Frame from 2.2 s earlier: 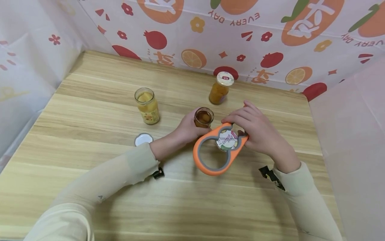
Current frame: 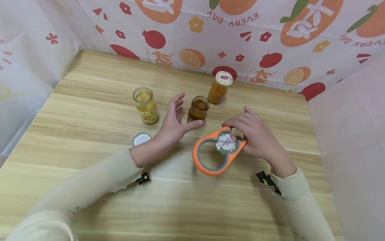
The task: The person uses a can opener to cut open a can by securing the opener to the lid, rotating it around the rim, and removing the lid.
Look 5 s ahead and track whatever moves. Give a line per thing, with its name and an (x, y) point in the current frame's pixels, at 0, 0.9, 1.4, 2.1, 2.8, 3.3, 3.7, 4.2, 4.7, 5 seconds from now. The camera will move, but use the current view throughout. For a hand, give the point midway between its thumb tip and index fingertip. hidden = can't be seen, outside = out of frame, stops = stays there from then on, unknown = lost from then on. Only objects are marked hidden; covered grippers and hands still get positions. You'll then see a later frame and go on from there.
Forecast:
orange and gray jar opener: (219, 149) (213, 147) (211, 148) (210, 150) (214, 146) (219, 145) (221, 144) (224, 143) stops
floral patterned jar lid: (225, 143) (219, 142) (218, 142) (218, 143) (213, 147) (208, 148) (202, 149) (195, 149) stops
left hand: (183, 107) (207, 140) (211, 137) (209, 137) (206, 142) (203, 147) (198, 151) (192, 150) (187, 151) (187, 152)
right hand: (219, 132) (210, 133) (208, 132) (208, 133) (213, 129) (218, 130) (217, 131) (220, 133) stops

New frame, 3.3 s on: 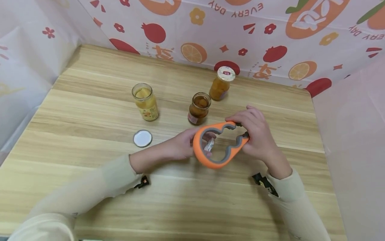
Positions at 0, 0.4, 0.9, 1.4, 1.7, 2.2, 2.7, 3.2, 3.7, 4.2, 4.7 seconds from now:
orange and gray jar opener: (221, 143) (223, 142) (226, 140) (227, 141) (227, 141) (227, 141) (236, 138) (242, 138) stops
floral patterned jar lid: (209, 145) (203, 146) (196, 147) stops
white jar lid with red logo: (226, 74) (226, 74) (226, 74) (226, 74) (226, 74) (226, 74) (226, 74) (226, 74) (227, 73) (228, 73) (229, 81)
left hand: (204, 145) (199, 149) (192, 147) (187, 149) (187, 149) (188, 151) (201, 135) (216, 75) (220, 69) (221, 74) (222, 84)
right hand: (220, 128) (219, 128) (221, 130) (222, 128) (223, 128) (224, 128) (230, 130) (237, 129) (235, 131) (236, 131) (236, 129)

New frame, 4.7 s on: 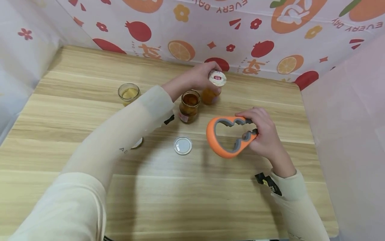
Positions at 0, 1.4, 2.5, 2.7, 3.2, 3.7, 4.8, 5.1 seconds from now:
orange and gray jar opener: (232, 135) (235, 135) (239, 125) (237, 120) (233, 118) (230, 117) (231, 118) (231, 121)
glass jar of orange fruit: (212, 91) (229, 120) (231, 124) (230, 123) (229, 123) (228, 123) (231, 123) (231, 124)
white jar lid with red logo: (217, 78) (234, 108) (237, 119) stops
left hand: (211, 81) (225, 109) (231, 125) (230, 123) (230, 120) (231, 120) (232, 120) (233, 109)
right hand: (225, 126) (232, 122) (241, 116) (242, 113) (243, 111) (238, 111) (232, 115) (230, 114)

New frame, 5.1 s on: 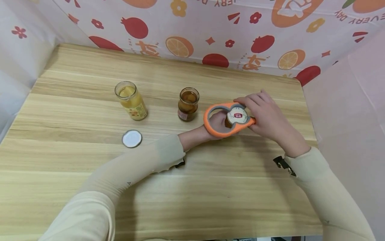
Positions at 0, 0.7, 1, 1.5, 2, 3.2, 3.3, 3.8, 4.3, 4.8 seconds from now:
orange and gray jar opener: (230, 119) (232, 122) (232, 123) (237, 124) (247, 134) (245, 138) (245, 138) (243, 136) (239, 137) (236, 139)
glass jar of orange fruit: (230, 122) (231, 123) (231, 123) (232, 122) (234, 112) (231, 109) stops
white jar lid with red logo: (238, 116) (237, 116) (237, 116) (242, 118) (252, 128) (251, 132) (250, 132) (247, 131) (244, 132) (242, 133)
left hand: (233, 106) (238, 119) (234, 121) (233, 120) (229, 113) (220, 107) (218, 109) (227, 125) (231, 125) (233, 130)
right hand: (229, 112) (228, 109) (229, 108) (234, 110) (244, 121) (241, 127) (240, 126) (238, 124) (233, 125) (230, 126)

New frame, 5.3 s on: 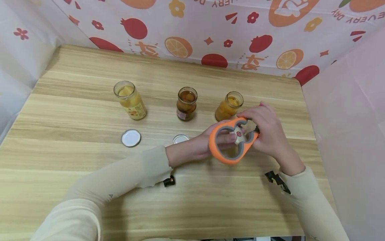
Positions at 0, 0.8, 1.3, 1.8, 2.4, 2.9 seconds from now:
orange and gray jar opener: (234, 139) (244, 134) (245, 134) (247, 135) (253, 127) hidden
white jar lid with red logo: (239, 135) (233, 149) (229, 149) (228, 147) (228, 144) (227, 143)
left hand: (232, 130) (230, 154) (223, 153) (222, 148) (222, 148) unknown
right hand: (229, 124) (245, 120) (240, 122) (241, 125) (251, 120) unknown

